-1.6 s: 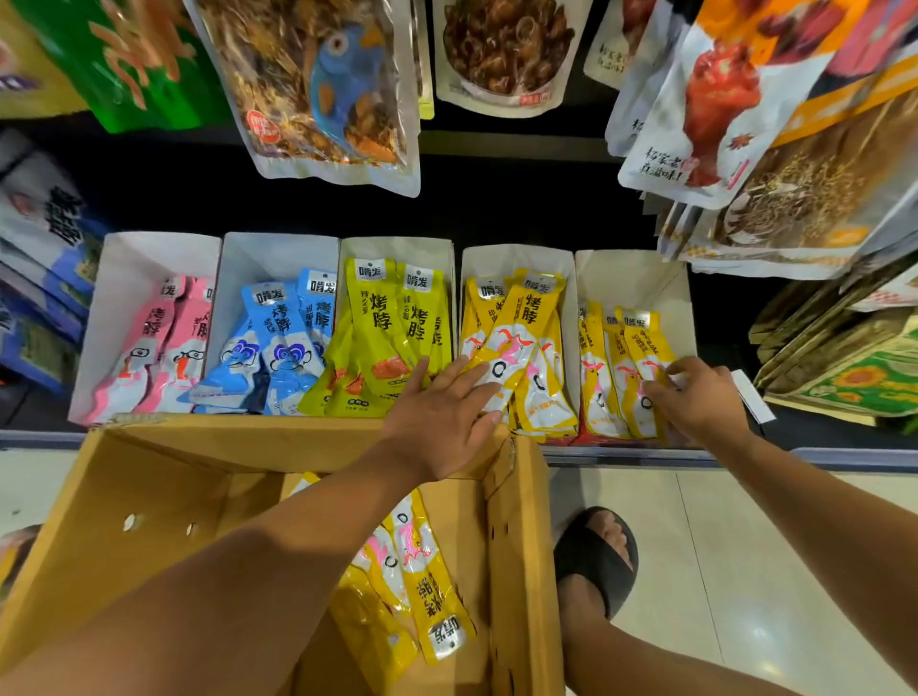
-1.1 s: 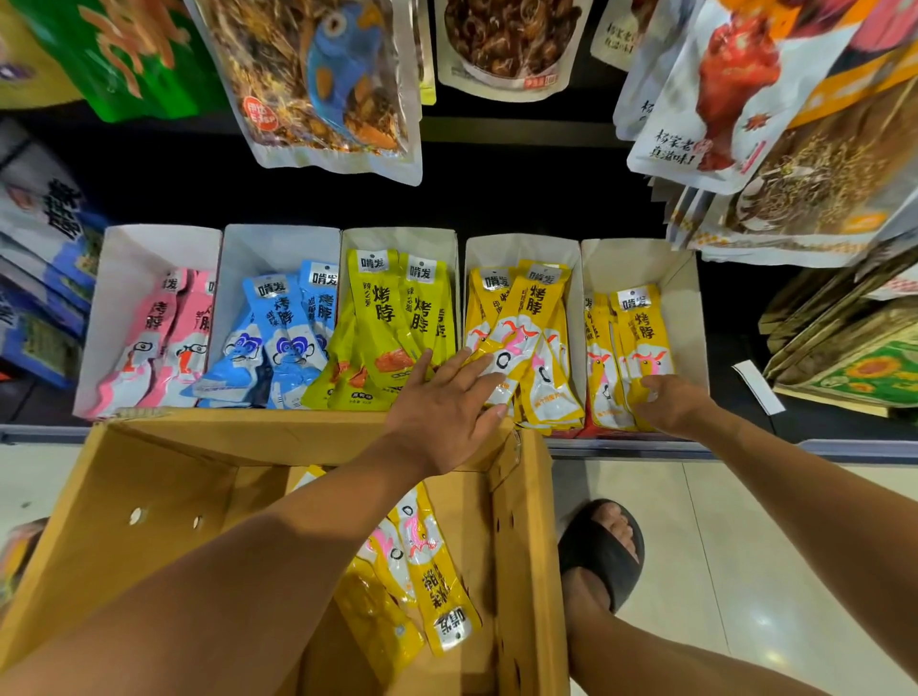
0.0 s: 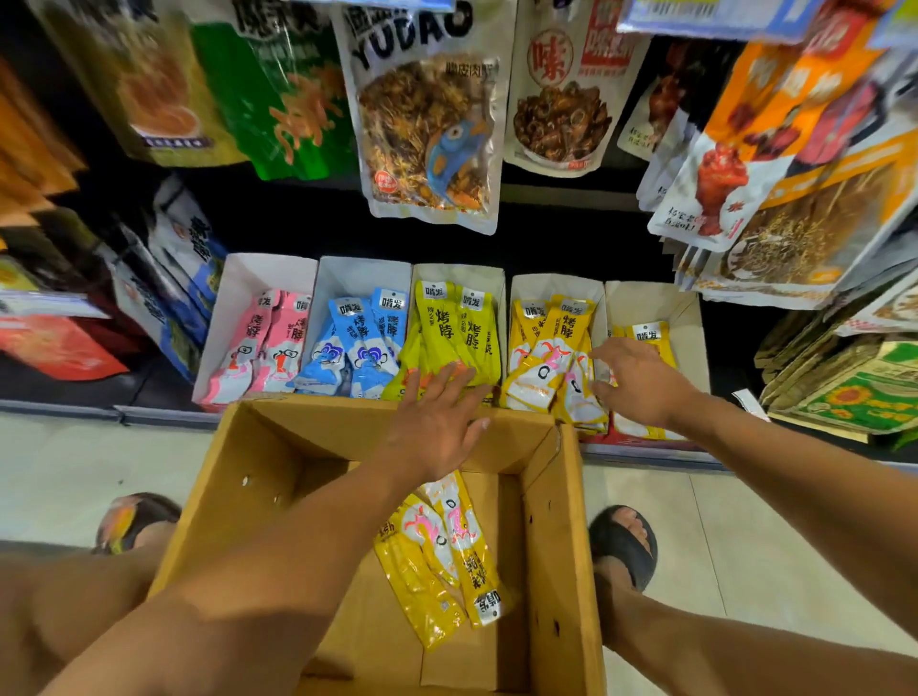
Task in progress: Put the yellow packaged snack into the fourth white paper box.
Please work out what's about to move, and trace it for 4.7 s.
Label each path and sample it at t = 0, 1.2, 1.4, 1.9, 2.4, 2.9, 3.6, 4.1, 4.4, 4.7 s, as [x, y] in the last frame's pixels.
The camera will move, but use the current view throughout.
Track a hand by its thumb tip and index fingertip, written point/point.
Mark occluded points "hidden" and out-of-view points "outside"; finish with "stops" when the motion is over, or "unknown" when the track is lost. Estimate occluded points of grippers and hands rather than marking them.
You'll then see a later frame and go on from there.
yellow snack packet: [427, 538] [405, 515] [406, 524] [369, 530] [240, 508] [247, 509] [251, 500] stops
yellow snack packet: [413, 581] [413, 581] [413, 581] [413, 581] [413, 581] [413, 581] [385, 581] stops
left hand: [485, 417]/[485, 383] [243, 539]/[239, 487] [241, 539]/[240, 490] [239, 528]/[246, 504] [226, 499]/[246, 505] [221, 498]/[247, 499] [222, 497]/[246, 495] [223, 499]/[246, 498] stops
right hand: [592, 382]/[594, 352] [400, 525]/[418, 489] [407, 539]/[420, 512] [375, 519]/[375, 529] [262, 503]/[245, 513] [394, 540]/[388, 539] [394, 620]/[391, 616] [386, 594]/[384, 587] [388, 597]/[382, 593] [394, 586]/[390, 579]

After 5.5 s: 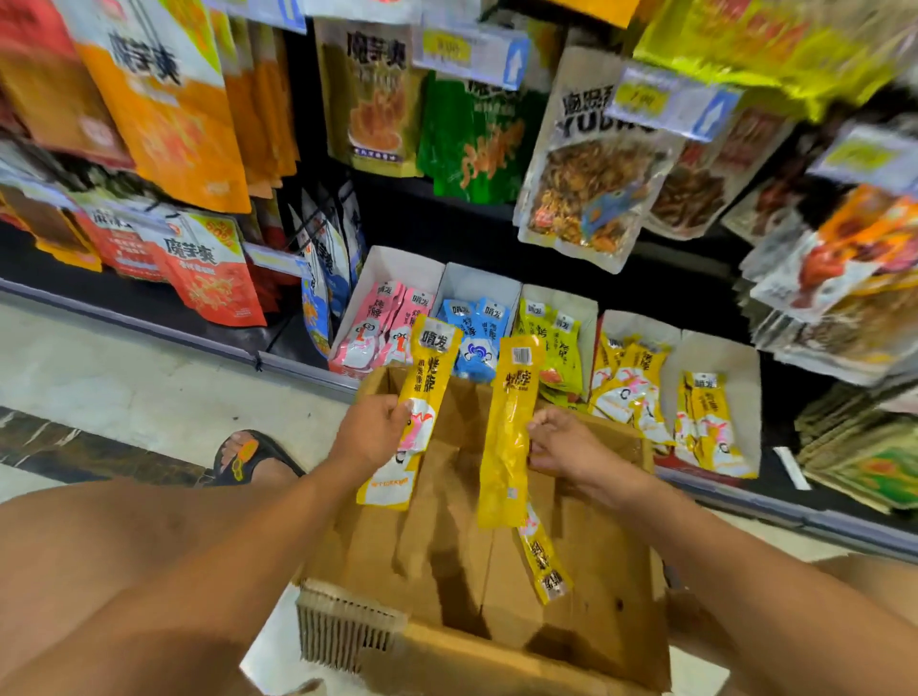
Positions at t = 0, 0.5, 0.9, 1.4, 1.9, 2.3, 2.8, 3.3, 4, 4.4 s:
yellow snack packet: [413, 413] [504, 389] [496, 385] [526, 384] [634, 402] [628, 398] [623, 392] [624, 392] [627, 396] [652, 396]
yellow snack packet: [511, 431] [550, 398] [533, 408] [567, 397] [717, 418] [746, 426] [719, 412] [720, 414] [723, 409] [747, 397]
left hand: [410, 400]/[400, 430] [497, 372]/[504, 365] [520, 372]/[516, 369] [546, 372]/[550, 361] [647, 388]/[628, 380] [637, 391]/[620, 382] [620, 387]/[621, 382] [621, 387]/[619, 383] [620, 390]/[621, 393] [644, 386]/[641, 383]
right hand: [528, 423]/[532, 427] [549, 388]/[552, 395] [528, 396]/[527, 401] [567, 390]/[577, 385] [700, 415]/[714, 424] [738, 432]/[759, 435] [682, 433]/[694, 413] [693, 435]/[707, 432] [687, 432]/[697, 413] [669, 396]/[674, 371]

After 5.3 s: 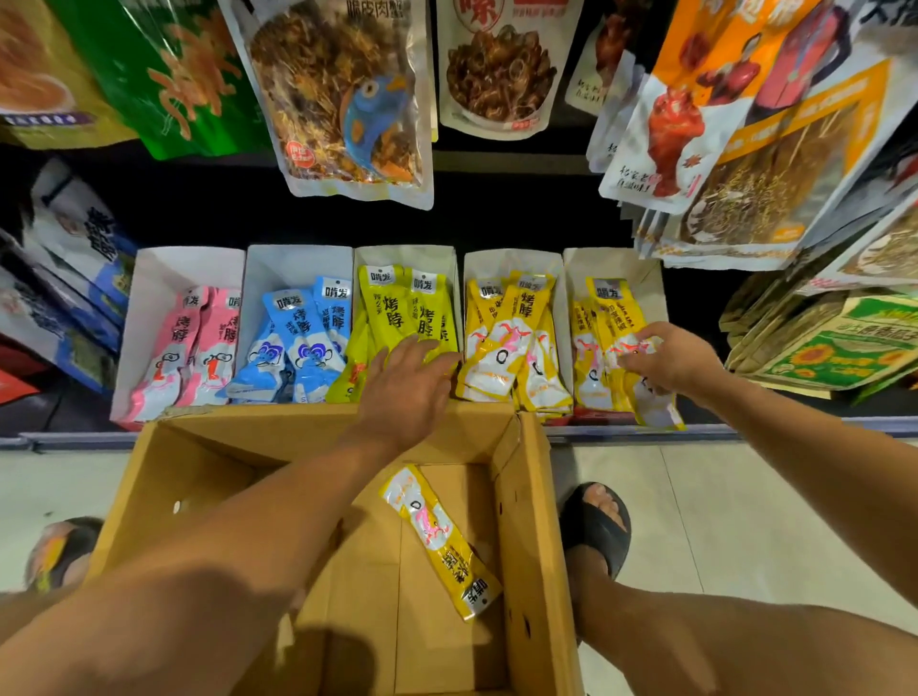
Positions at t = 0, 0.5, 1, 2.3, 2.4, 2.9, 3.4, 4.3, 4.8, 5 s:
yellow snack packet: [440, 541] [440, 541] [440, 541] [432, 550] [432, 550] [422, 548] [430, 472] [598, 341] [560, 305] [559, 305]
left hand: [443, 382]/[452, 357] [432, 384]/[436, 361] [434, 387]/[435, 360] [350, 448]/[341, 394] [350, 448]/[341, 395] [350, 451]/[343, 395] [430, 453]/[407, 451] [589, 332]/[568, 350] [550, 305]/[536, 318] [547, 309]/[532, 319]
right hand: [616, 359]/[637, 344] [606, 370]/[631, 362] [588, 373]/[601, 347] [452, 565]/[464, 556] [448, 574]/[460, 568] [449, 540]/[437, 537] [467, 440]/[458, 441] [615, 367]/[621, 366] [597, 379]/[584, 359] [593, 378]/[585, 356]

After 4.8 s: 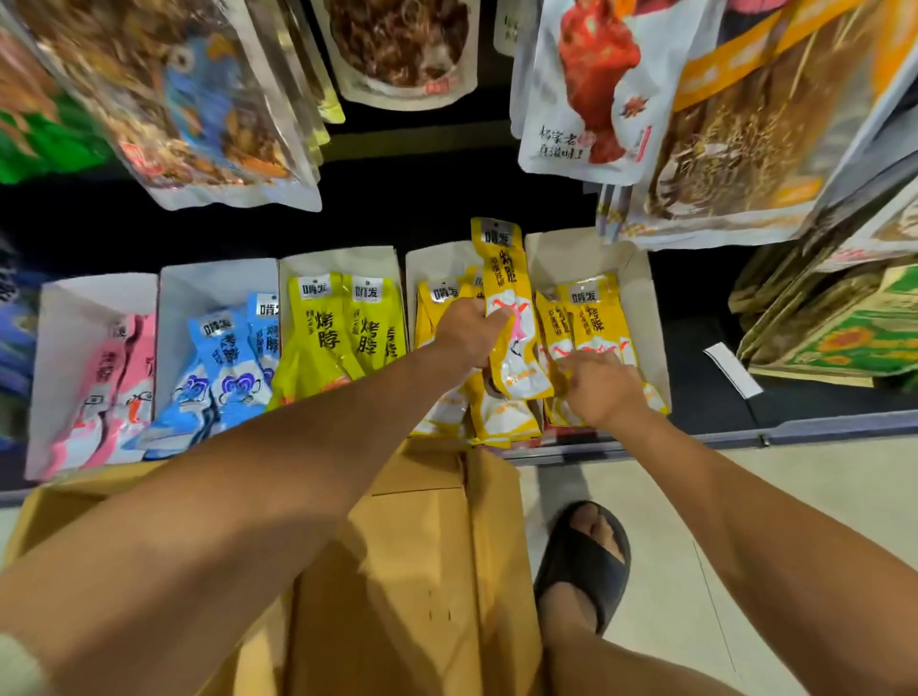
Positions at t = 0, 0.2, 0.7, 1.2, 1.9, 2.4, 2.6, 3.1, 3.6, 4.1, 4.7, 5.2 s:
yellow snack packet: [511, 310] [508, 311] [498, 316] [498, 325] [591, 348] [602, 348] stops
yellow snack packet: [464, 343] [464, 343] [464, 343] [464, 343] [464, 343] [464, 343] [464, 343] [464, 343] [468, 342] [467, 340] [443, 336] [447, 352]
left hand: [506, 308]/[484, 328] [502, 313]/[479, 330] [492, 316]/[468, 335] [494, 322]/[489, 331] [554, 389]/[555, 348] [557, 404]/[553, 373] [562, 405]/[548, 373] [555, 398]/[558, 373] [452, 387]/[468, 352] [451, 402]/[459, 349] [422, 383]/[435, 341] [441, 386]/[442, 338]
right hand: [574, 390]/[560, 365] [569, 389]/[560, 362] [568, 378]/[587, 385] [553, 371]/[561, 372] [606, 355]/[601, 362] [603, 370]/[628, 355] [604, 359]/[626, 349] [608, 382]/[614, 363] [538, 346]/[526, 337] [485, 387]/[510, 376] [499, 383]/[528, 356] [488, 394]/[496, 341]

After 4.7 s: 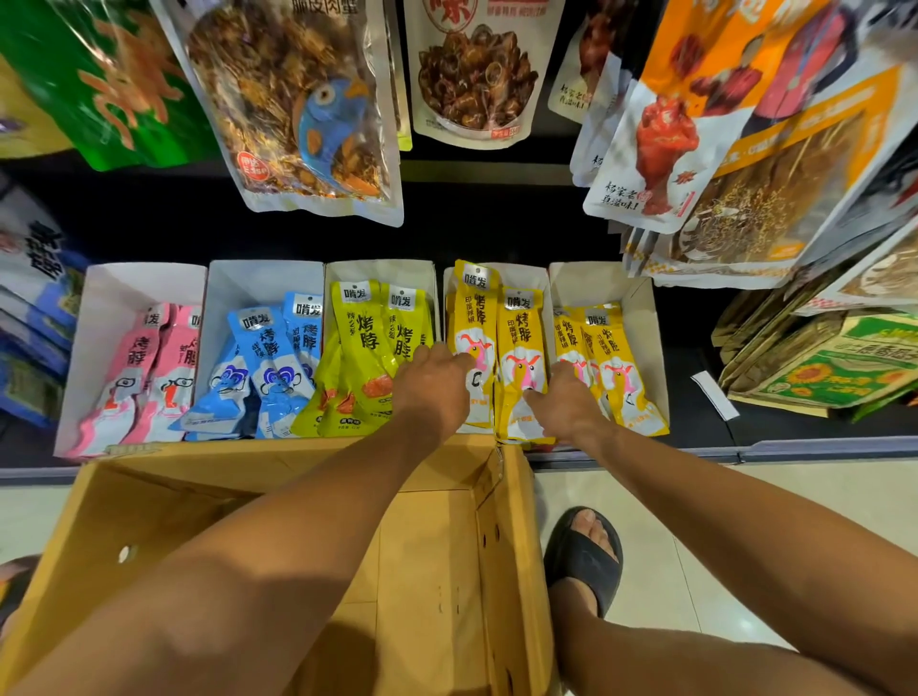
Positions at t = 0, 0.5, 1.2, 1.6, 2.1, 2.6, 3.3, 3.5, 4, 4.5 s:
left hand: [459, 385]/[471, 349] [474, 390]/[474, 347] [455, 387]/[455, 351] [362, 389]/[356, 360] [324, 388]/[319, 365] [319, 399]/[330, 392] [323, 393]/[326, 365] [309, 403]/[326, 368] [349, 418]/[363, 388] [339, 435]/[363, 374]
right hand: [525, 391]/[549, 369] [514, 400]/[521, 353] [528, 399]/[539, 357] [466, 366]/[474, 324] [374, 393]/[376, 372] [375, 404]/[390, 376] [363, 434]/[374, 363] [372, 426]/[379, 354] [385, 430]/[384, 382] [420, 436]/[391, 378]

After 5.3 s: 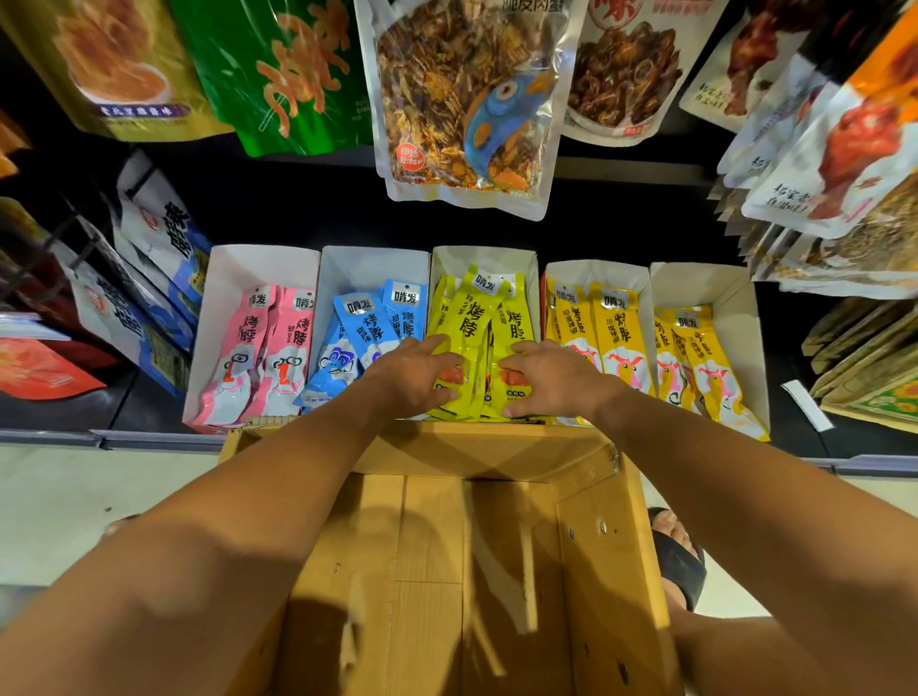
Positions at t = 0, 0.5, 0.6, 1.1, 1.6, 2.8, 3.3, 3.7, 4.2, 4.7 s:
green snack packet: [465, 342] [464, 338] [463, 338] [459, 341] [460, 340] [456, 343] [447, 329] stops
green snack packet: [512, 342] [509, 341] [509, 341] [510, 342] [510, 342] [507, 341] [495, 331] stops
blue snack packet: [370, 336] [370, 336] [370, 336] [370, 336] [370, 336] [360, 338] [365, 343] [365, 348] [351, 352] [344, 352]
blue snack packet: [406, 317] [406, 317] [406, 317] [406, 317] [406, 317] [406, 317] [402, 325] [403, 328] [402, 344] [401, 347]
left hand: [455, 393]/[460, 357] [473, 396]/[468, 343] [473, 395]/[469, 348] [471, 396]/[462, 348] [468, 400]/[461, 349] [412, 365]/[404, 334] [322, 404]/[345, 359] [324, 410]/[349, 367] stops
right hand: [505, 415]/[502, 362] [495, 414]/[495, 368] [496, 407]/[497, 367] [507, 418]/[503, 362] [501, 415]/[500, 361] [460, 386]/[461, 335] [393, 379]/[355, 359] [393, 391]/[360, 360] [354, 367]/[371, 317] [372, 349]/[404, 327]

